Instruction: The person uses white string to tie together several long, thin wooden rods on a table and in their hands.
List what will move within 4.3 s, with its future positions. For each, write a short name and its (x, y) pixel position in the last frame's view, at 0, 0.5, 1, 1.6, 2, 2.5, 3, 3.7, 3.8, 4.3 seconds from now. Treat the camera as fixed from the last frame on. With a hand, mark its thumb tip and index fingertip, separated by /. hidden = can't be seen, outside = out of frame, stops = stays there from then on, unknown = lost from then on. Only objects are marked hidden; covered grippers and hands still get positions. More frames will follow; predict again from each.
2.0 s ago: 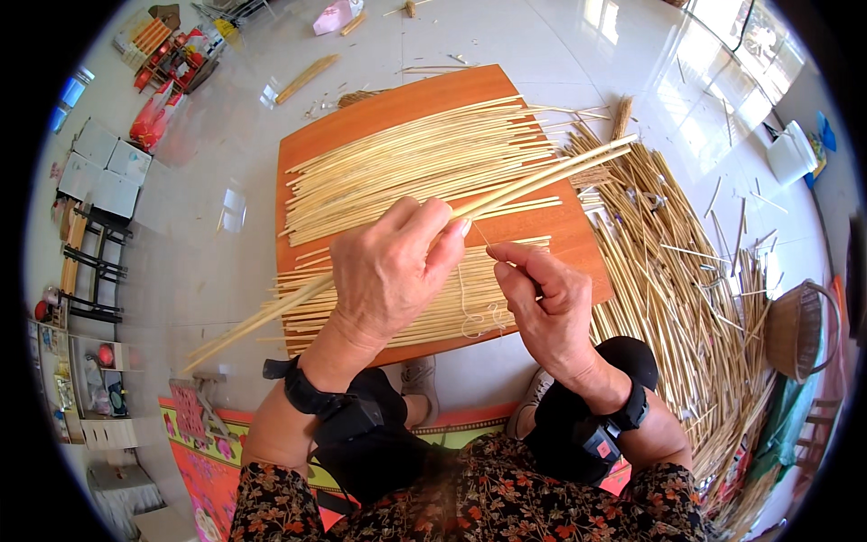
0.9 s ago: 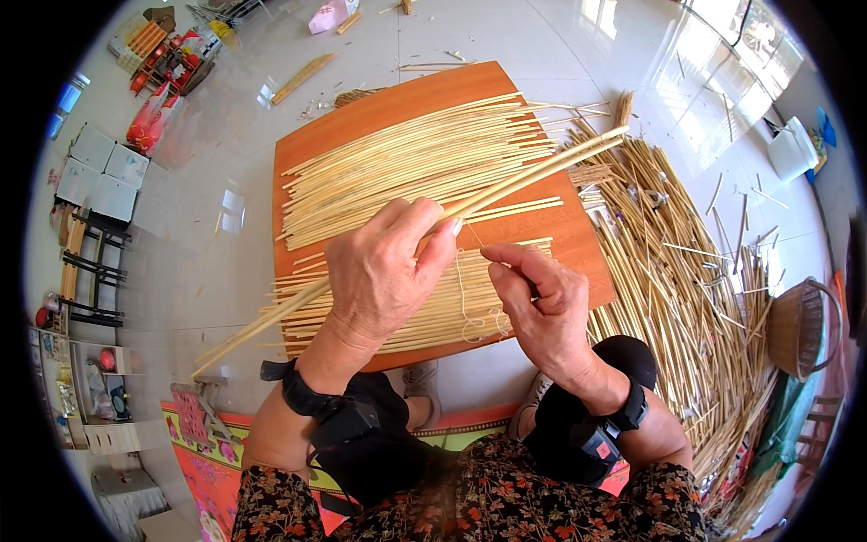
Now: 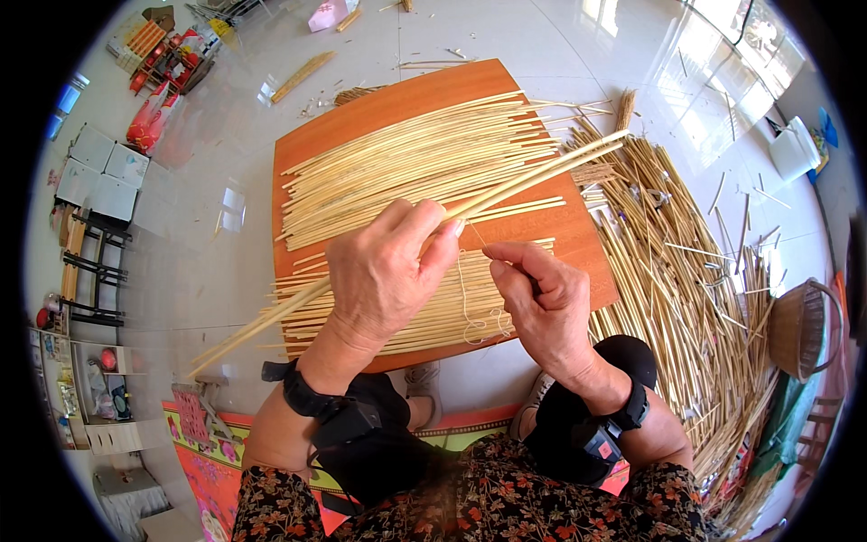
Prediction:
pair of long thin wooden rods: (406, 240) (407, 238) (406, 240) (405, 240) (406, 246) (406, 248) (407, 248) (415, 256) (421, 265) (421, 255)
left hand: (451, 223)/(437, 229) (448, 224)/(435, 229) (450, 225)/(435, 229) (449, 227)/(434, 232) (450, 235)/(440, 238) (455, 232)/(440, 241) (453, 235)/(440, 242) (467, 240)/(453, 247) stops
right hand: (500, 265)/(491, 254) (496, 271)/(493, 260) (497, 266)/(489, 254) (498, 267)/(488, 257) (498, 272)/(493, 262) (496, 264)/(494, 256) (496, 256)/(488, 251) (504, 254)/(487, 259) (504, 252)/(489, 258) (504, 243)/(493, 253)

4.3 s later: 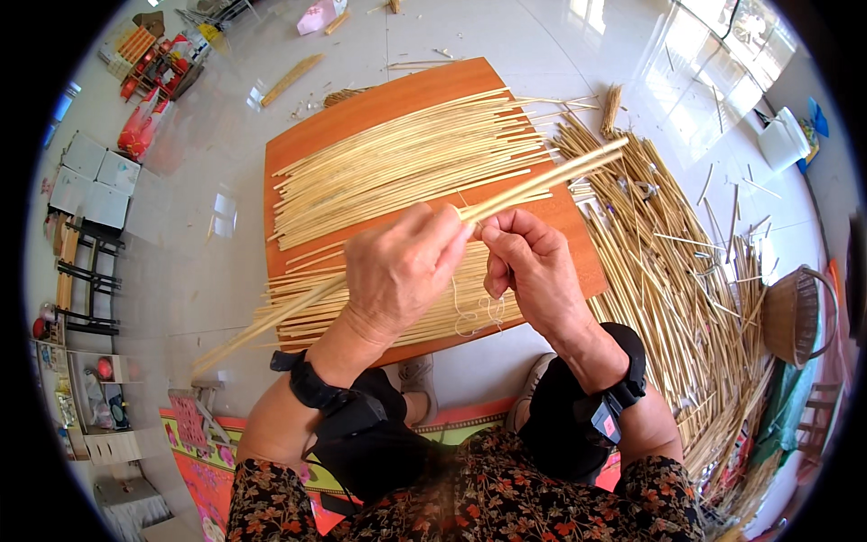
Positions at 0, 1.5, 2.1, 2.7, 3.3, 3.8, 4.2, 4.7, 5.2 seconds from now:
pair of long thin wooden rods: (412, 244) (569, 275) (581, 373) (579, 392) (561, 385) (501, 338) (414, 341) (390, 297) (387, 257)
white string with needle: (466, 308) (549, 379) hidden hidden hidden hidden (499, 384) (486, 337) (477, 309)
left hand: (460, 229)/(448, 233) (533, 253)/(523, 248) (580, 377)/(576, 356) (582, 399)/(578, 383) (560, 392)/(556, 380) (485, 342)/(473, 340) (467, 343)/(453, 336) (470, 305)/(456, 306) (460, 267)/(448, 261)
right hand: (492, 230)/(482, 240) (601, 350)/(619, 323) (683, 416)/(679, 409) (692, 412)/(683, 412) (690, 414)/(682, 414) (670, 427)/(664, 414) (627, 390)/(620, 371) (500, 287)/(500, 279) (470, 237)/(478, 242)

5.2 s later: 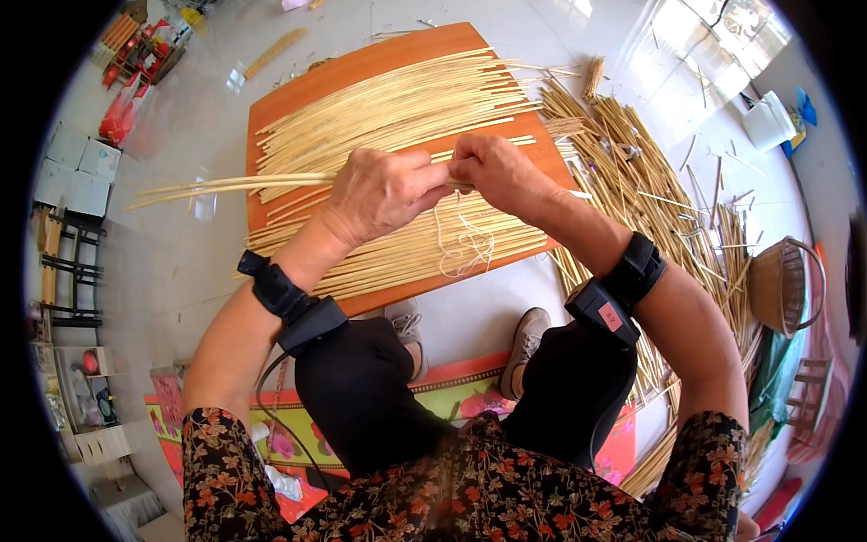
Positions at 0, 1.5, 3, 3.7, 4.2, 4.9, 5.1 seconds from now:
pair of long thin wooden rods: (368, 180) (395, 174) (391, 169) (395, 181) stops
white string with needle: (462, 241) (447, 199) (451, 157) (464, 143) (472, 140) (485, 109) (484, 107)
left hand: (444, 190)/(432, 183) (436, 166)/(422, 166) (427, 144)/(419, 147) (436, 174)/(426, 168) stops
right hand: (454, 165)/(462, 173) (457, 158)/(457, 164) (463, 185)/(459, 185) (499, 74)/(487, 77) (485, 113)/(491, 115) (462, 161)/(461, 164) (458, 150)/(463, 157)

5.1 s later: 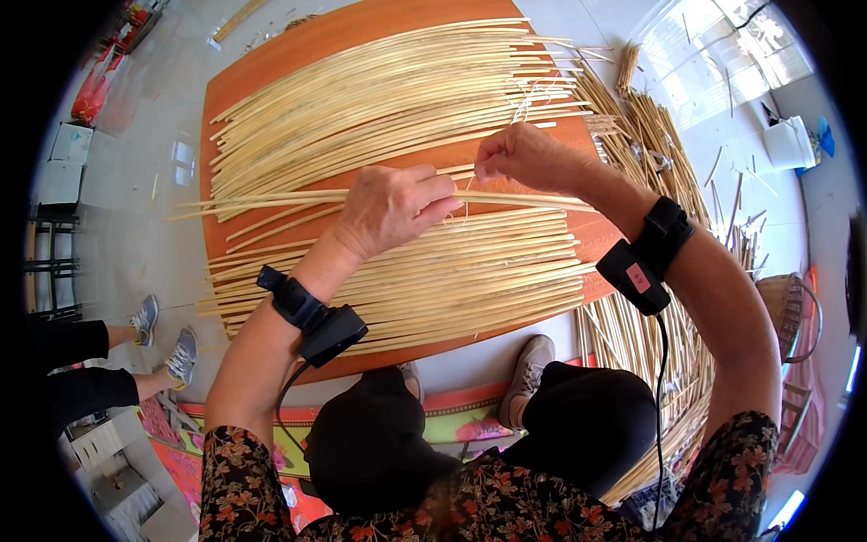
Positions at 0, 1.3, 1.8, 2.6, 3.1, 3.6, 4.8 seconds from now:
pair of long thin wooden rods: (386, 196) (380, 222) (378, 227) (379, 215) (379, 215) (379, 215) hidden
pair of long thin wooden rods: (386, 186) (386, 186) (386, 186) (386, 186) (386, 186) (405, 179) (494, 432)
white string with needle: (522, 111) (513, 122) (517, 120) (480, 339) (486, 332) (510, 322) (534, 394)
left hand: (455, 202)/(437, 200) (426, 222)/(437, 207) (427, 238)/(443, 215) (421, 236)/(436, 212) (418, 233)/(437, 212) (395, 181)/(405, 172) (386, 420)/(391, 399)
right hand: (480, 169)/(485, 178) (501, 138)/(494, 146) (511, 130)/(501, 136) (549, 481)/(556, 472) (451, 413)/(463, 412) (462, 409)/(470, 401) (589, 341)/(559, 334)

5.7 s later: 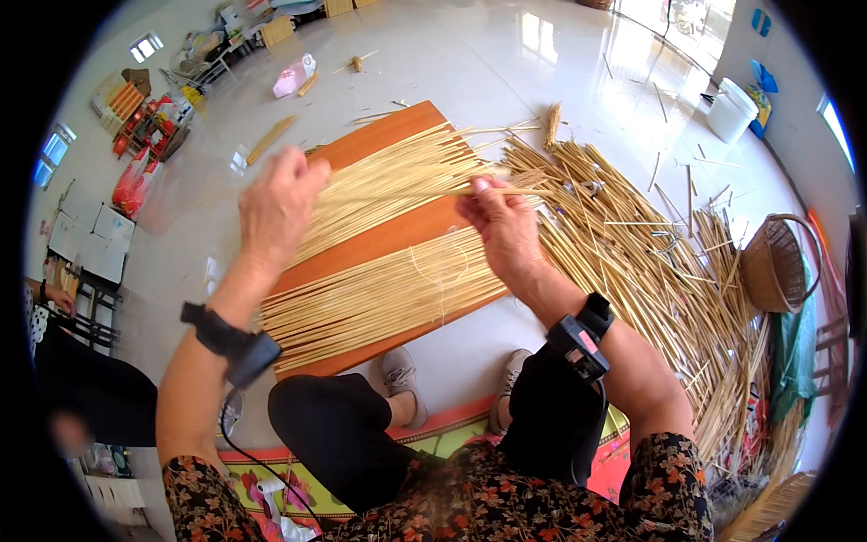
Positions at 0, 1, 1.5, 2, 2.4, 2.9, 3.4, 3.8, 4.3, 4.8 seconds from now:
pair of long thin wooden rods: (386, 199) (403, 198) (383, 201) (397, 203) (394, 204) (398, 202) (385, 209) (366, 211) (359, 216) (378, 211)
white string with needle: (442, 263) (445, 273) (441, 271) (443, 276) (444, 277) (453, 273) (453, 276) stops
left hand: (318, 183)/(318, 178) (313, 204)/(324, 210) (324, 197)/(337, 202) (324, 197)/(335, 202) (321, 199)/(330, 203) (328, 202)/(341, 205) (325, 208)/(336, 207) (332, 208)/(343, 208) (319, 212)/(328, 218) (308, 215)/(320, 215)
right hand: (480, 184)/(474, 184) (493, 182)/(486, 185) (505, 186)/(499, 191) (493, 186)/(489, 192) (503, 185)/(496, 191) (513, 180)/(504, 189) (503, 188)/(499, 195) (505, 192)/(503, 196) (514, 194)/(509, 197) (501, 189)/(498, 196)

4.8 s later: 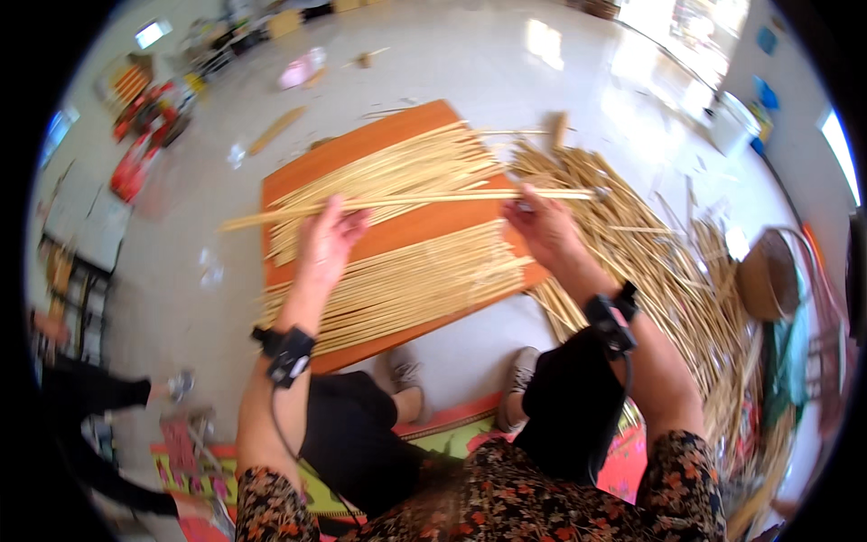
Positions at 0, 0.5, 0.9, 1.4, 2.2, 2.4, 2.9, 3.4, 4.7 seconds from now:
pair of long thin wooden rods: (409, 199) (434, 197) (433, 198) (429, 199) stops

